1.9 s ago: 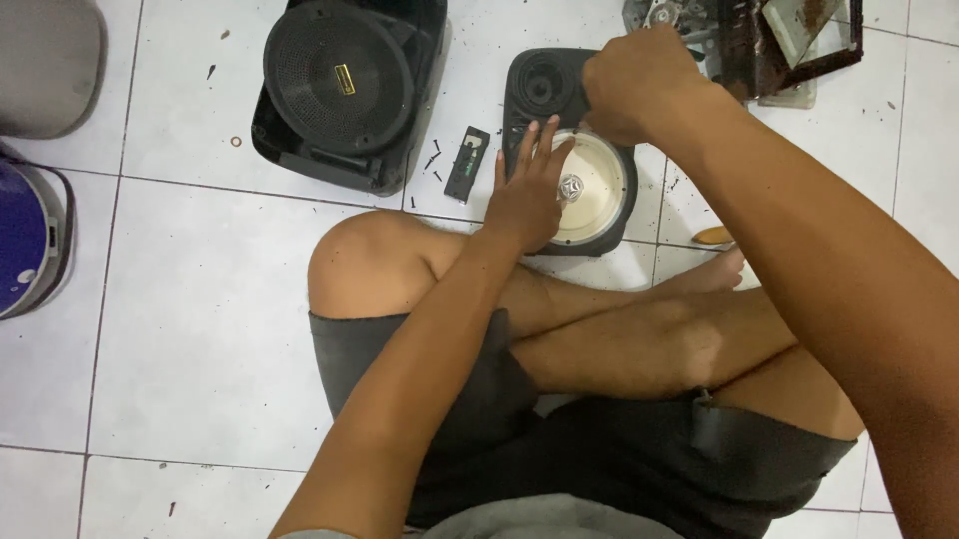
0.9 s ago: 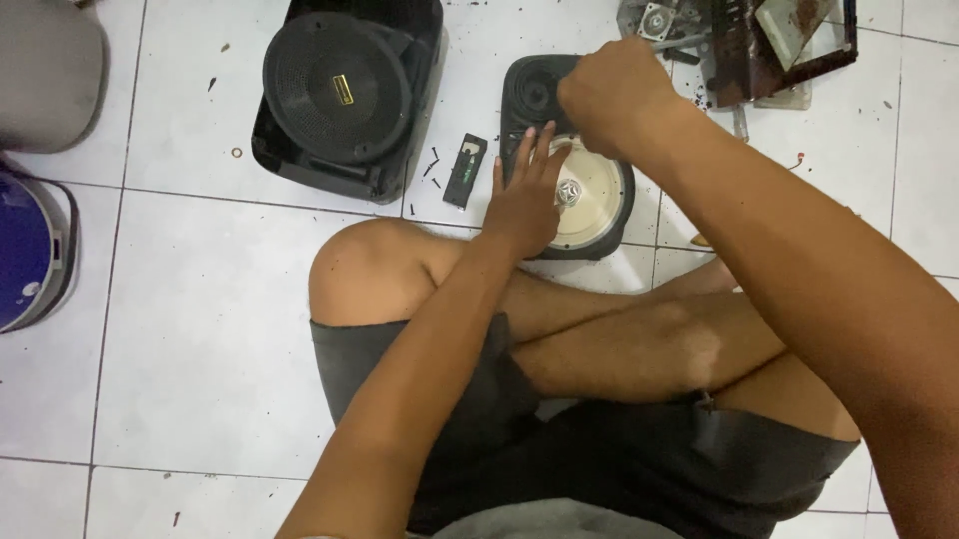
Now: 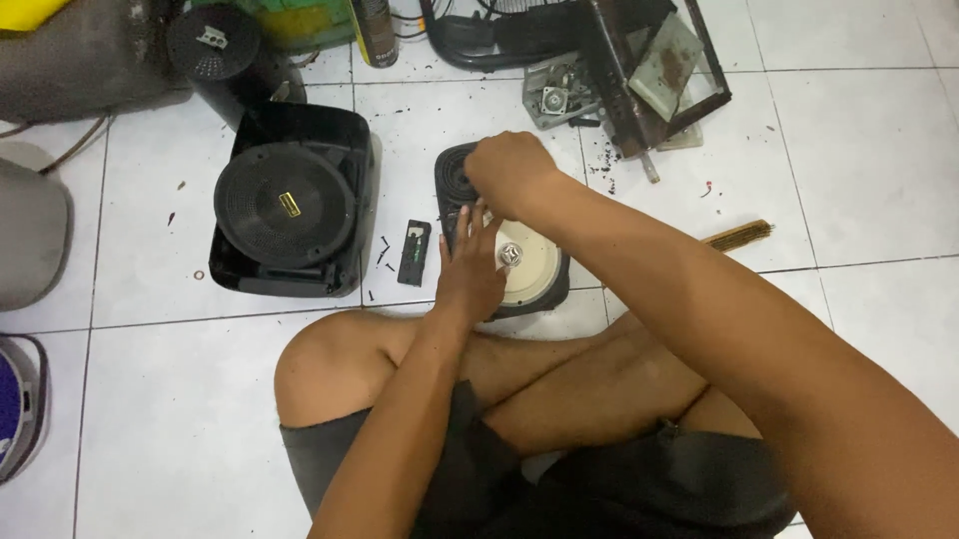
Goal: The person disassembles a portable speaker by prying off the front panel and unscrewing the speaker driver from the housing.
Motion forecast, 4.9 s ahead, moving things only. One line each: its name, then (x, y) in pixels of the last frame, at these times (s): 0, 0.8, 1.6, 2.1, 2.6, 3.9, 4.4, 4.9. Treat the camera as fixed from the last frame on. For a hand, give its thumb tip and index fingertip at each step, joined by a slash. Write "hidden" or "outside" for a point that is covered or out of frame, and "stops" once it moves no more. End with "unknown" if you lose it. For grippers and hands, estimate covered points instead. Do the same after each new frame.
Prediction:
right hand: (499, 187)/(501, 182) (501, 188)/(514, 187) (513, 201)/(517, 196) (493, 188)/(500, 186) (496, 184)/(498, 183) (493, 190)/(502, 182) (503, 186)/(508, 178) (512, 189)/(515, 183)

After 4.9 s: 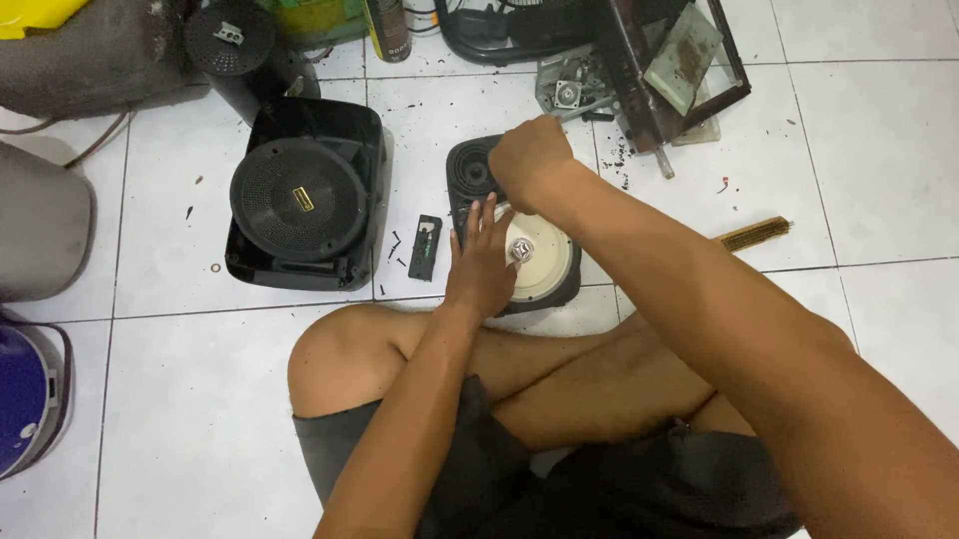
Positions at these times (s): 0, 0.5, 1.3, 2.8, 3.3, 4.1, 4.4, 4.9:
green-handled screwdriver: hidden hidden (574, 235) (526, 241) (523, 245) (569, 278) stops
left hand: (510, 263)/(507, 213) (510, 262)/(508, 212) (501, 235)/(501, 213) (393, 236)/(400, 230) (389, 248)/(395, 245) (504, 302)/(514, 272) (498, 295)/(511, 276) (487, 302)/(494, 274)
right hand: (527, 180)/(530, 175) (532, 185)/(532, 177) (583, 243)/(593, 230) (527, 252)/(539, 241) (525, 255)/(535, 242) (568, 289)/(570, 272) stops

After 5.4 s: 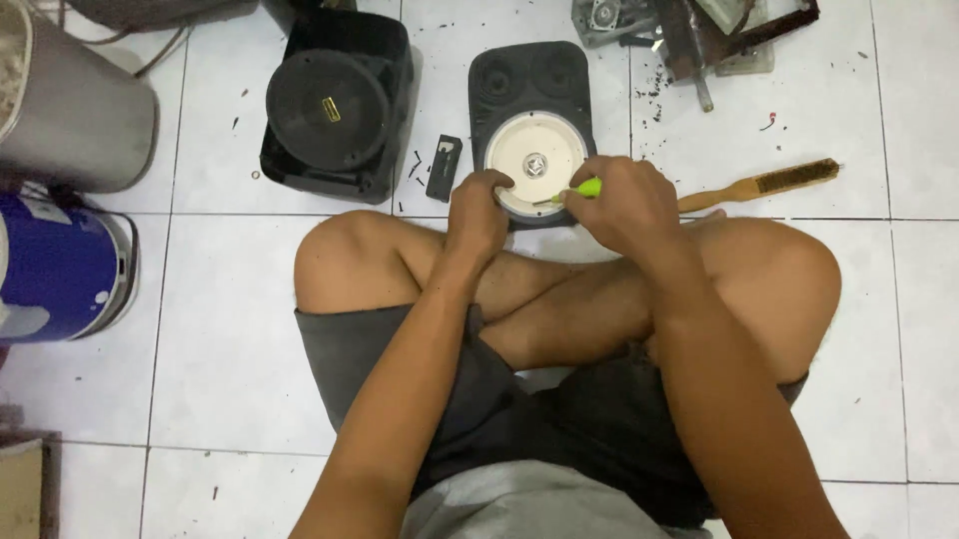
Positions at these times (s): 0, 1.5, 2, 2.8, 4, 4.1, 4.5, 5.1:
green-handled screwdriver: (580, 190) (578, 189) (578, 188) (550, 184) hidden hidden hidden hidden
left hand: (495, 205)/(510, 182) (520, 218)/(526, 204) (520, 217)/(527, 206) (517, 218)/(528, 208) (520, 215)/(529, 199) (533, 207)/(538, 198) (534, 207)/(541, 206) (530, 205)/(537, 219)
right hand: (575, 195)/(577, 186) (575, 188)/(586, 186) (575, 189)/(587, 188) (547, 188)/(554, 180) (544, 199)/(538, 190) (542, 200)/(540, 186) (537, 175)/(550, 166) (549, 180)/(548, 176)

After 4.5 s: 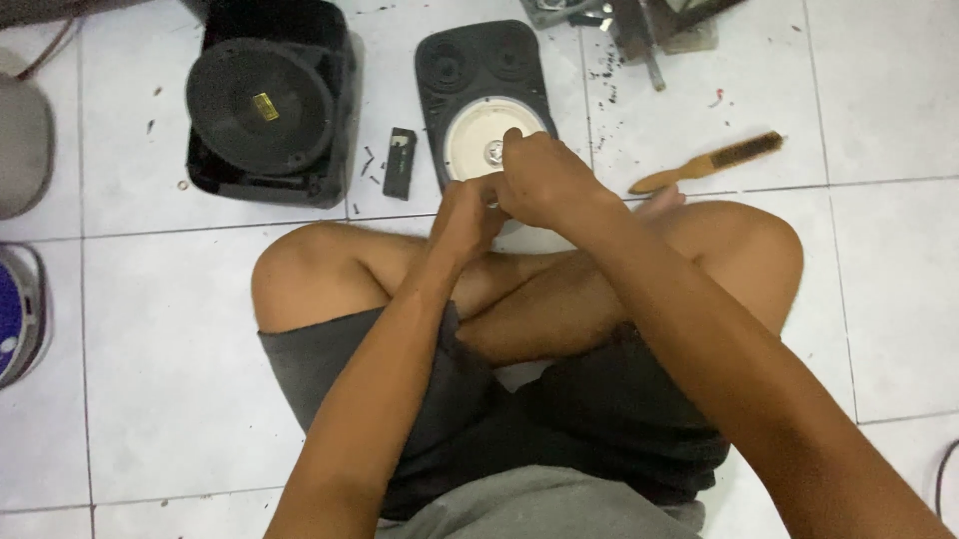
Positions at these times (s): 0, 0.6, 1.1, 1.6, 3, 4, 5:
left hand: (510, 207)/(517, 205) (506, 205)/(514, 218) (511, 205)/(504, 227) (517, 202)/(508, 225) (516, 211)/(529, 203) (504, 207)/(519, 192) (488, 206)/(514, 193)
right hand: (512, 174)/(523, 163) (525, 179)/(523, 174) (505, 174)/(532, 176) (516, 184)/(515, 169) (523, 180)/(540, 178) (529, 189)/(532, 190) (530, 182)/(546, 187)

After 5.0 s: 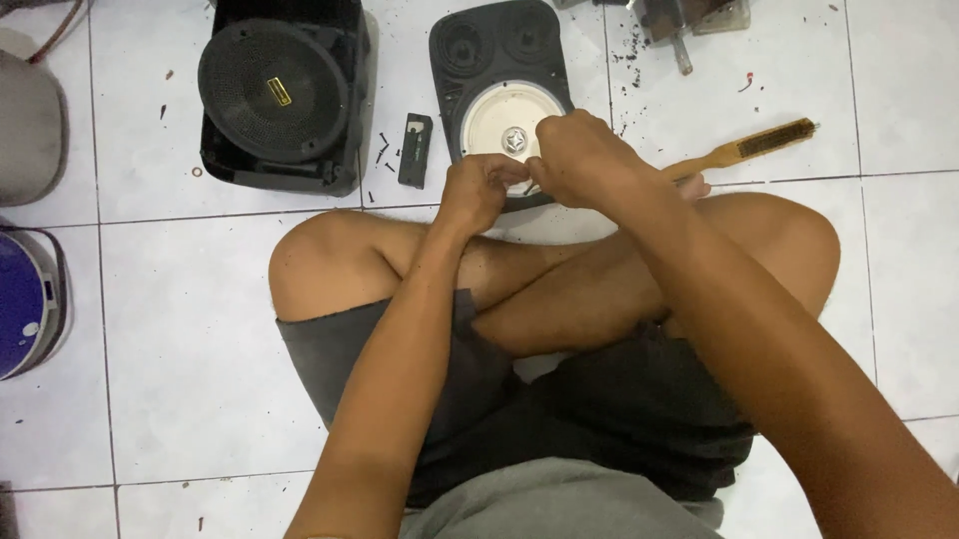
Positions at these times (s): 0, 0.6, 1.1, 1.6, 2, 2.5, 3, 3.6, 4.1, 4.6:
left hand: (499, 185)/(526, 172) (512, 184)/(534, 175) (531, 182)/(534, 180) (539, 187)/(538, 169) (534, 190)/(539, 174) (535, 188)/(543, 173) (537, 183)/(538, 171) (531, 181)/(531, 176) stops
right hand: (543, 159)/(560, 165) (536, 179)/(540, 167) (517, 143)/(568, 163) (532, 154)/(543, 144) (531, 144)/(574, 148) (547, 172)/(547, 147) (541, 153)/(560, 149) (527, 140)/(557, 125) (530, 161)/(542, 152) (532, 145)/(543, 143)

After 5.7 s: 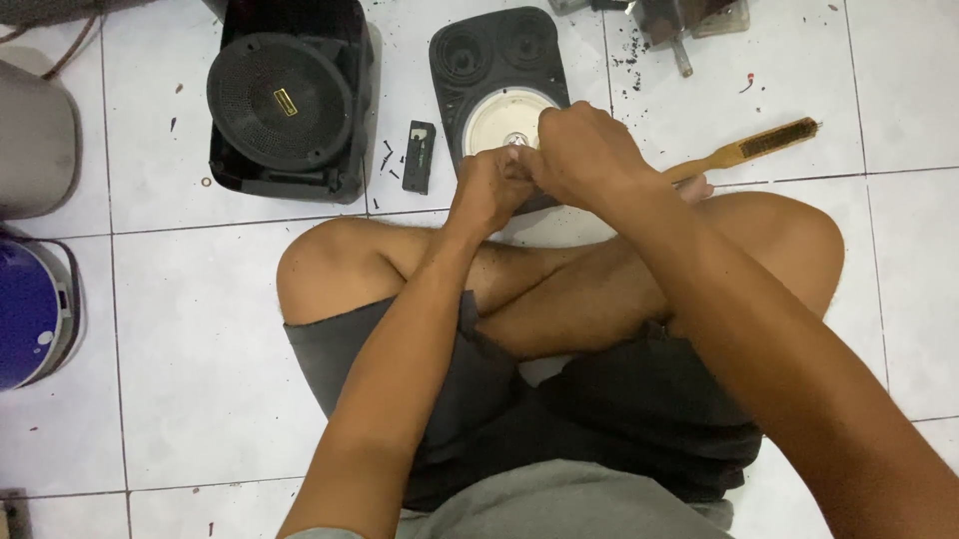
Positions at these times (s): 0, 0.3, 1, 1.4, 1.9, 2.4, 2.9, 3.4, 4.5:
green-handled screwdriver: hidden hidden hidden (544, 159) (538, 154) (537, 162) (536, 170) (534, 177) (557, 178)
left hand: (534, 176)/(535, 179) (534, 184)/(541, 173) (533, 174)/(535, 180) (540, 186)/(541, 175) (544, 188)/(538, 178) (536, 189)/(545, 171) (521, 203)/(525, 190) stops
right hand: (532, 150)/(557, 145) (540, 154)/(552, 140) (536, 155)/(555, 137) (538, 173)/(544, 154) (546, 166)/(557, 146) (540, 165)/(546, 138) (538, 162)/(549, 135) (549, 179)/(542, 146) (578, 176)/(562, 157)

